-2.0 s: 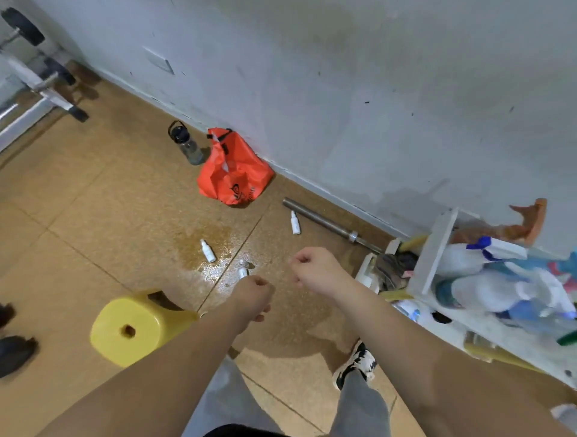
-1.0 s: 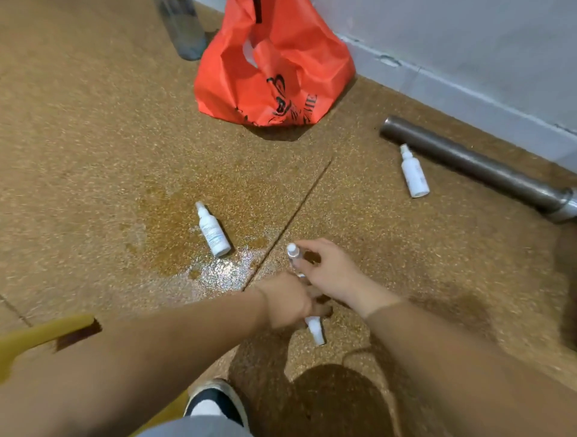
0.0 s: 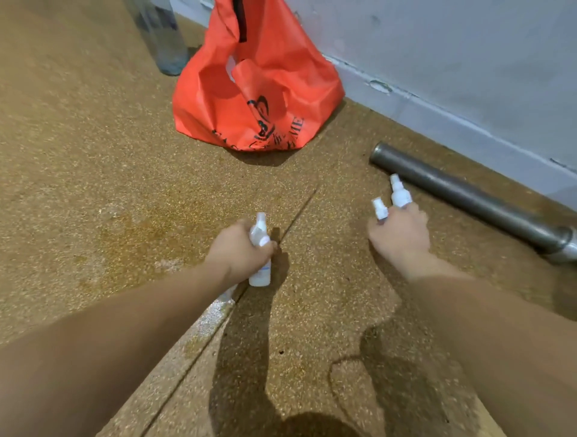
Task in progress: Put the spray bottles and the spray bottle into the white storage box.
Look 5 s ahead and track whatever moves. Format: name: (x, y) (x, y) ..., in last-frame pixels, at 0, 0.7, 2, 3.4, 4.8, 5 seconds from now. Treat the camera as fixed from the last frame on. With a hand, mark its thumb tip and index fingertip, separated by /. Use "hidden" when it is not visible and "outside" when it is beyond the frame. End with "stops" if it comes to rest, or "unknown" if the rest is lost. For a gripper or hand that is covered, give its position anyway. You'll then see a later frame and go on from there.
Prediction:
small white spray bottle: (261, 259) (335, 266) hidden hidden hidden hidden
small white spray bottle: (401, 196) (384, 214) hidden hidden hidden hidden
small clear spray bottle: (381, 211) (399, 211) hidden hidden hidden hidden
left hand: (274, 242)/(256, 233) (349, 246)/(328, 244) unknown
right hand: (375, 219)/(384, 222) (390, 231)/(396, 225) unknown

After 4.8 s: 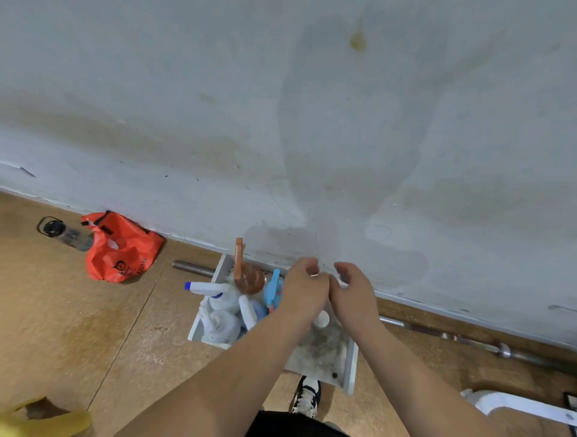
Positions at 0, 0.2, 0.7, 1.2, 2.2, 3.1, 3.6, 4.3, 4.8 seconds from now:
orange trigger spray bottle: (247, 274) (247, 274) (239, 271) (234, 269) (239, 272) (224, 265) (216, 264) (205, 262) (205, 262)
blue trigger spray bottle: (273, 290) (273, 290) (267, 287) (264, 286) (258, 275) (247, 277) (252, 276) (259, 274) (259, 274)
clear spray bottle with yellow-green trigger: (276, 327) (276, 327) (276, 327) (276, 327) (276, 327) (276, 327) (276, 327) (296, 306) (309, 293)
left hand: (323, 276)/(318, 259) (296, 244)/(300, 240) (222, 257)/(248, 245) (224, 251)/(231, 248) (230, 273)/(237, 272) (224, 267)/(217, 265) (260, 257)/(267, 258) (283, 306)/(283, 300) (292, 292)/(299, 283)
right hand: (330, 277)/(333, 264) (304, 259)/(300, 252) (261, 282)/(277, 278) (271, 270)/(273, 256) (260, 263)/(264, 264) (252, 272)/(257, 259) (315, 296)/(312, 287) (322, 291)/(320, 291) (324, 296)/(323, 289)

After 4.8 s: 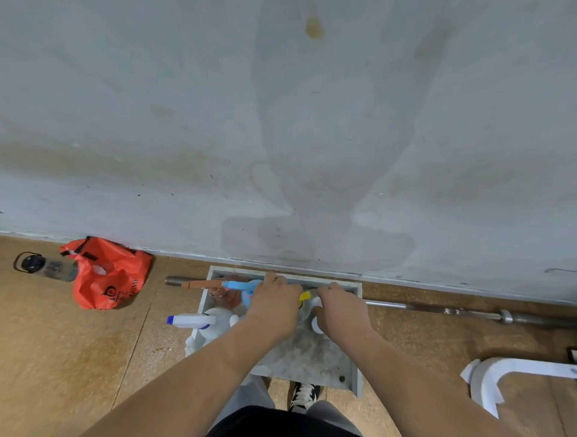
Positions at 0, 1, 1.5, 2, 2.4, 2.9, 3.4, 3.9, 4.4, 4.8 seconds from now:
orange trigger spray bottle: (221, 292) (221, 292) (221, 292) (221, 292) (214, 294) (209, 292) stops
clear spray bottle with yellow-green trigger: (305, 301) (283, 295) (285, 292) (283, 293) (286, 293) stops
left hand: (286, 305)/(292, 293) (233, 290)/(247, 285) (249, 285)/(244, 284) (248, 285)/(246, 285) (193, 293)/(205, 279) (201, 279)/(216, 277) (202, 281)/(215, 274) (161, 313)/(177, 306) (190, 318)/(206, 317) (191, 318)/(205, 315)
right hand: (320, 303)/(319, 295) (289, 298)/(285, 291) (294, 292)/(289, 288) (281, 291)/(283, 280) (245, 292)/(249, 276) (246, 287)/(254, 286) (244, 284)/(252, 277) (213, 326)/(225, 310) (238, 339)/(238, 330) (234, 337)/(237, 323)

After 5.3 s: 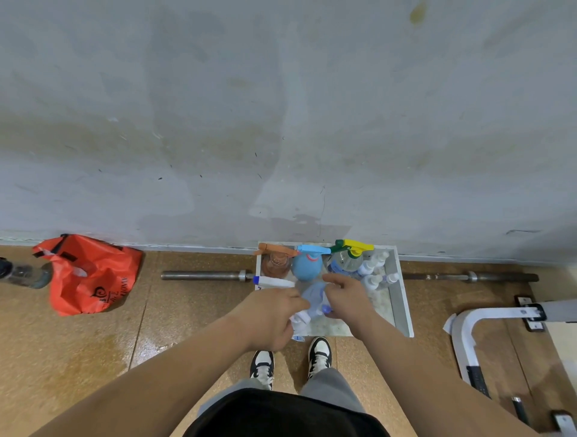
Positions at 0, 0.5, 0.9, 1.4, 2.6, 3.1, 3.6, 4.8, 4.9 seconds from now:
all-white trigger spray bottle: (298, 318) (310, 313) (331, 296) (327, 288) (327, 290) (329, 289) (328, 281) stops
pale blue spray bottle with white trigger: (316, 298) (327, 302) (350, 292) (344, 293) (338, 287) (339, 287) (348, 284) stops
left hand: (291, 318)/(307, 304) (315, 309)/(312, 305) (335, 280)/(329, 279) (326, 281)/(324, 275) (323, 275)/(323, 262) (325, 275)/(324, 260) (330, 305)/(323, 325) (367, 317)/(362, 326) (373, 313)/(369, 325)
right hand: (334, 292)/(323, 277) (344, 299)/(343, 297) (367, 291)/(358, 279) (364, 287)/(355, 285) (354, 283)/(341, 272) (355, 281)/(342, 269) (364, 286)/(364, 269) (389, 301)/(390, 309) (396, 298)/(396, 304)

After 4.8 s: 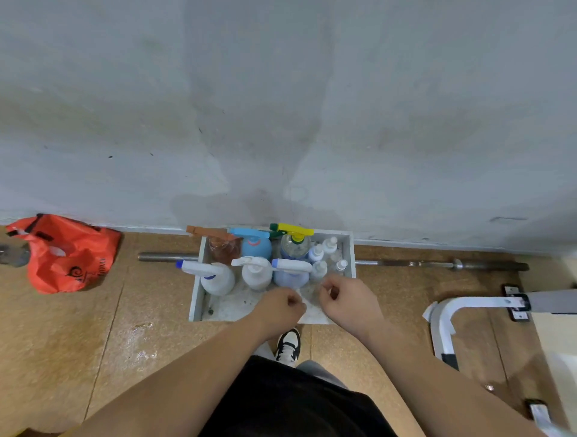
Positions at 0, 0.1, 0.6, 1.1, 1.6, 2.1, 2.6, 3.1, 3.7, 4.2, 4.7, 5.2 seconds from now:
small white spray bottle: (316, 253) (316, 253) (321, 251) (326, 250) (335, 244) (343, 238) (326, 241) (320, 245) (324, 241) (319, 242) stops
small white spray bottle: (329, 246) (329, 246) (334, 245) (352, 239) (372, 236) (384, 234) (362, 237) (337, 244) stops
small clear spray bottle: (339, 267) (339, 267) (339, 267) (339, 267) (339, 267) (339, 267) (339, 267) (339, 267) (339, 267) (342, 268) (355, 276) (352, 279)
left hand: (301, 305)/(292, 315) (307, 301)/(299, 314) (331, 253)/(333, 259) (316, 253)/(323, 246) (319, 260)/(321, 259) (335, 229)/(338, 225) (330, 220)/(324, 222) (314, 234)/(316, 235) (328, 226)/(327, 225) (319, 261)/(321, 263) (317, 249)/(314, 251) (326, 252)/(321, 256)
right hand: (323, 289)/(325, 297) (331, 287)/(331, 293) (338, 243)/(331, 228) (361, 221)/(363, 224) (385, 211)/(400, 226) (398, 207)/(412, 224) (371, 215)/(391, 226) (338, 230)/(354, 233) (337, 233)/(347, 240) (344, 267)/(336, 261) (365, 252)/(366, 262) (361, 257)/(365, 267)

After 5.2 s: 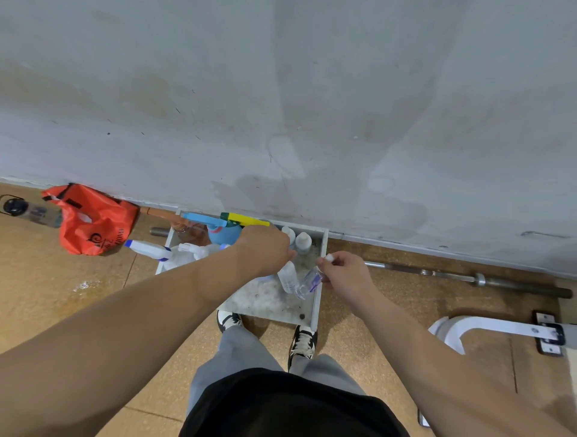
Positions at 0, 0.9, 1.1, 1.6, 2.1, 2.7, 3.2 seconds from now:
small clear spray bottle: (311, 281) (310, 277) (310, 278) (312, 269) (310, 278) (299, 276) (298, 273)
left hand: (283, 249)/(273, 253) (271, 255)/(282, 258) (267, 258)/(283, 256) (267, 263)/(281, 264) (281, 263)/(279, 266) (275, 264)/(275, 267) (273, 264)/(275, 266)
right hand: (319, 258)/(325, 270) (317, 259)/(322, 271) (317, 260)/(325, 273) (306, 265)/(311, 271) (304, 273)/(311, 283) (297, 277)/(296, 276) (299, 273)/(299, 280)

